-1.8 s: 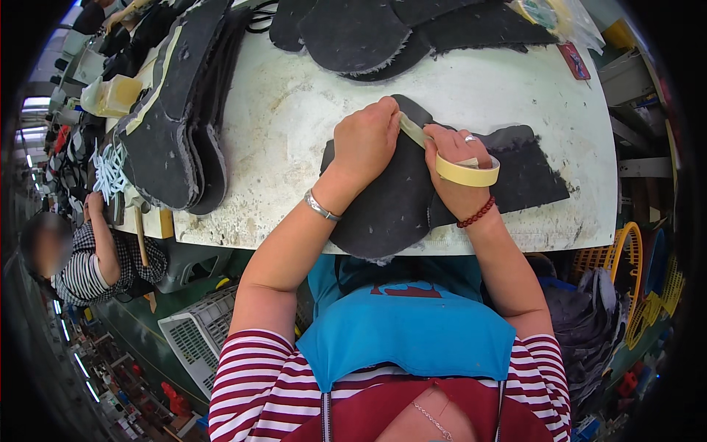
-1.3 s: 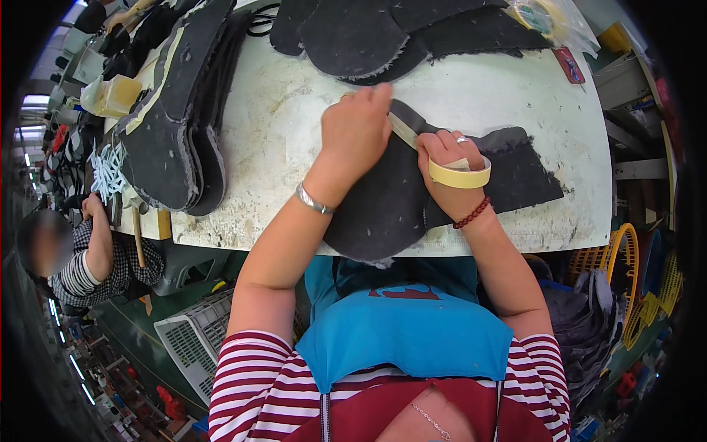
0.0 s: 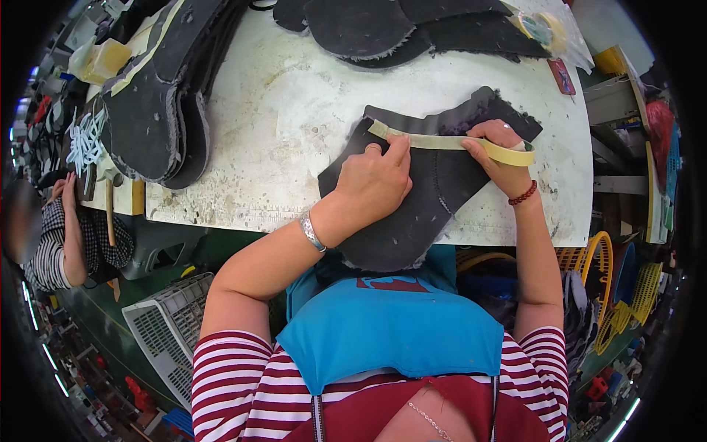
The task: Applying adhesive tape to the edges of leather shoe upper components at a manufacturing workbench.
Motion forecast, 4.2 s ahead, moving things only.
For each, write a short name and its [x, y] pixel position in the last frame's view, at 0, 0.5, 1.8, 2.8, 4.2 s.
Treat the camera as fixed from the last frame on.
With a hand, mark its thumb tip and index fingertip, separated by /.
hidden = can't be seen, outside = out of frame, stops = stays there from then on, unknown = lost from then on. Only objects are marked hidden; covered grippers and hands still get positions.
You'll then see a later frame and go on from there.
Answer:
roll of yellow tape: [508, 151] [499, 138] [513, 152] [512, 158] [528, 162]
black leather boot upper: [425, 179] [423, 178] [396, 170] [389, 160] [386, 158]
left hand: [399, 175]/[406, 139] [396, 171]/[399, 138] [425, 180]/[436, 151] [433, 165]/[441, 148] [470, 175]/[469, 153]
right hand: [462, 143]/[475, 138] [452, 131]/[472, 134] [474, 136]/[476, 131] [478, 149]/[490, 152] [491, 158]/[503, 161]

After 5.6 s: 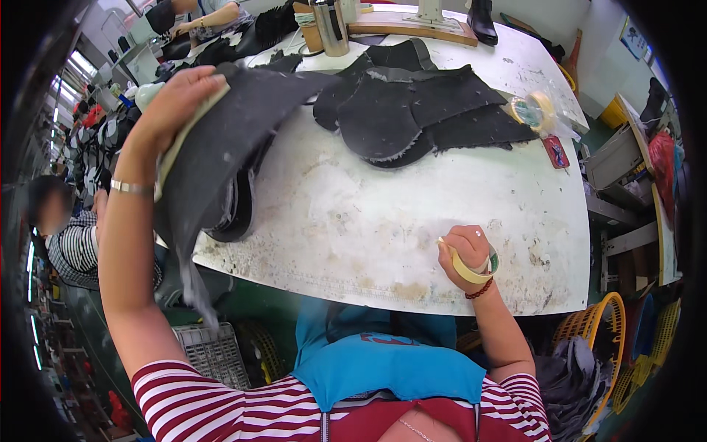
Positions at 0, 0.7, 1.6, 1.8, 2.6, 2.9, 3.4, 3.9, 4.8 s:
roll of yellow tape: [474, 263] [474, 252] [478, 277] [475, 283] [472, 283] [468, 282] [463, 283] [493, 260] [480, 270]
black leather boot upper: [221, 149] [203, 148] stops
black leather boot upper: [409, 108] [407, 99] [417, 261] stops
left hand: [222, 83]/[230, 90] [396, 129]/[402, 112] [440, 265]/[438, 264] [440, 267]/[435, 267] [429, 264]/[426, 268] [429, 259]/[425, 267] [419, 260]/[415, 264] [400, 222]/[403, 225] [412, 236]/[414, 239]
right hand: [443, 245]/[445, 244] [441, 238]/[445, 237] [453, 266]/[445, 263] [446, 271]/[443, 267] [435, 265]/[440, 267] [432, 265]/[437, 270] [424, 266]/[430, 264] [466, 237]/[466, 224] [455, 246]/[458, 231]

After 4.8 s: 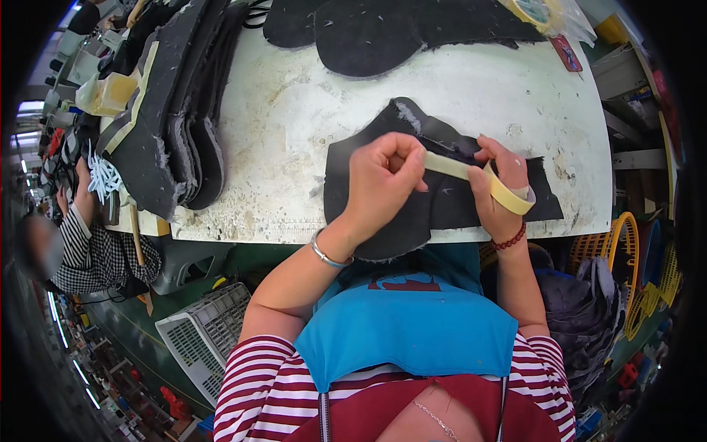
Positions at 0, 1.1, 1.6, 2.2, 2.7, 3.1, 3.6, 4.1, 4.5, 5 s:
roll of yellow tape: [509, 190] [466, 176] [468, 170] [472, 166] [485, 149] [525, 171] [512, 150] [503, 171] [522, 173] [540, 175]
black leather boot upper: [429, 186] [420, 185] [422, 187] [425, 188] [432, 188] [437, 185] [434, 181] [417, 174] stops
left hand: [423, 152]/[425, 155] [389, 123]/[393, 108] [379, 153]/[394, 133] [397, 177]/[416, 150] [404, 178]/[416, 140] [405, 179]/[413, 142] [397, 168]/[406, 133] [445, 192]/[455, 152] [445, 197]/[450, 153] [447, 200]/[450, 156]
right hand: [476, 160]/[479, 143] [431, 152]/[430, 139] [432, 150]/[431, 136] [431, 148]/[431, 135] [437, 142]/[440, 122] [483, 153]/[493, 150] [474, 143]/[484, 142] [466, 152]/[474, 148] [480, 151]/[483, 140] [503, 158]/[512, 159]

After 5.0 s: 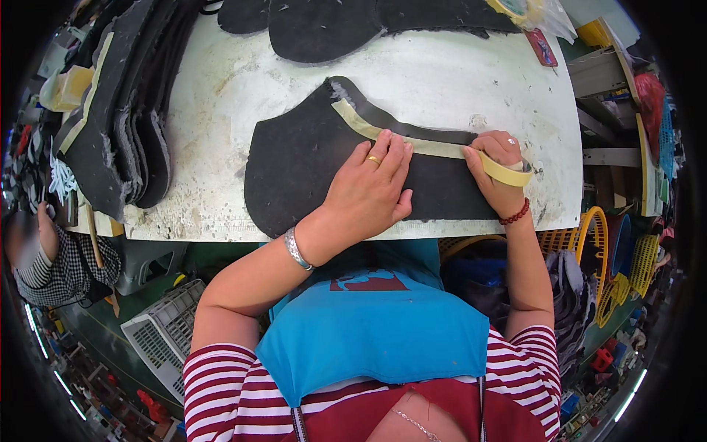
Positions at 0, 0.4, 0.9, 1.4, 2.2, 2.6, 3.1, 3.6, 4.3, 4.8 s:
roll of yellow tape: [506, 169] [496, 162] [497, 175] [515, 171] [495, 182] [463, 203] [454, 180] [454, 163] [476, 172] [467, 216]
black leather boot upper: [373, 168] [371, 167] [364, 162] [363, 163] [353, 198] [327, 217] [132, 116] [100, 108] stops
black leather boot upper: [368, 13] [368, 13] [368, 13] [368, 13] [368, 13] [368, 13] [368, 13] [368, 13] [398, 11] [402, 208]
left hand: [403, 193]/[407, 147] [418, 190]/[428, 150] [432, 192]/[442, 155] [432, 191]/[444, 156] [441, 169]/[426, 163] [402, 171]/[390, 177] [96, 55]/[109, 52] [340, 45]/[346, 5] [344, 52]/[356, 44] [391, 238]/[401, 213]
right hand: [466, 150]/[475, 152] [457, 146]/[468, 149] [455, 155]/[460, 135] [476, 150]/[486, 153] [453, 164]/[457, 163] [416, 178]/[419, 180] [409, 159]/[413, 157] [406, 148]/[410, 145] [437, 143]/[440, 142] [428, 196]/[419, 183]

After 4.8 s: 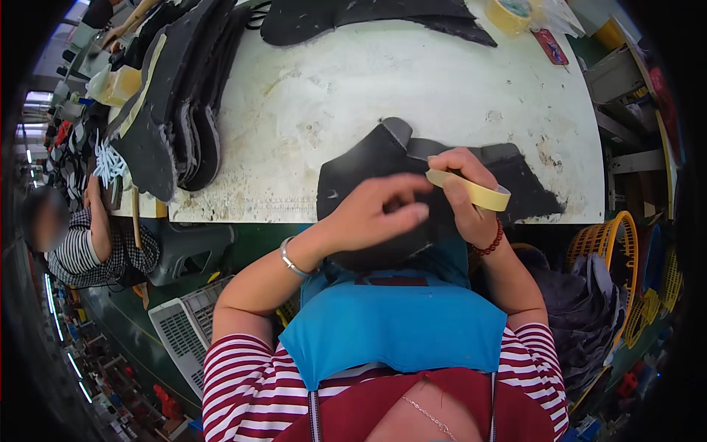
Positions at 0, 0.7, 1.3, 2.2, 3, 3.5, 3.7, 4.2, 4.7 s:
roll of yellow tape: [482, 193] [474, 194] [450, 188] [457, 188] [514, 173] [495, 159] [485, 172] [490, 178] [533, 178]
black leather boot upper: [425, 193] [418, 198] [410, 196] [419, 203] [426, 198] [415, 189] [400, 181] [398, 180] [404, 185]
left hand: [415, 220]/[425, 199] [388, 151]/[380, 161] [374, 136]/[365, 136] [384, 191]/[394, 161] [386, 189]/[395, 161] [373, 169]/[385, 143] [396, 168]/[409, 144] [427, 199]/[441, 164] [432, 202]/[443, 167]
right hand: [445, 175]/[436, 166] [431, 174]/[436, 157] [416, 166]/[417, 164] [416, 169]/[420, 154] [471, 159]/[481, 154] [455, 154]/[468, 153] [447, 158]/[457, 157] [461, 162]/[464, 136] [496, 167]/[504, 165]

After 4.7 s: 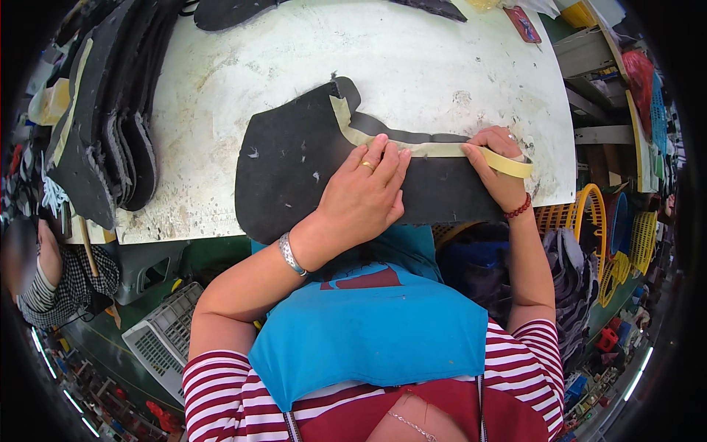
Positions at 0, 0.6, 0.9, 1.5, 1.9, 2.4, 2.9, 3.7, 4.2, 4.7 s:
roll of yellow tape: [506, 162] [497, 174] [498, 174] [519, 133] [523, 164] [508, 177] [508, 183] [504, 180] [474, 177] [440, 184]
black leather boot upper: [362, 175] [366, 175] [364, 175] [364, 174] [363, 173] [359, 174] [360, 176] [362, 179] [356, 176] [344, 214]
left hand: [394, 193]/[406, 154] [405, 168]/[409, 155] [414, 198]/[430, 170] [417, 200]/[434, 170] [419, 201]/[434, 174] [415, 199]/[428, 169] [416, 197]/[433, 167] [416, 199]/[430, 165] [417, 169]/[422, 139] [389, 175]/[373, 180]
right hand: [464, 150]/[473, 148] [469, 153]/[473, 152] [468, 151]/[473, 152] [464, 126]/[473, 133] [476, 150]/[486, 160] [465, 165]/[479, 170] [467, 162]/[479, 166] [462, 158]/[476, 161] [448, 158]/[456, 159] [402, 175]/[414, 173]

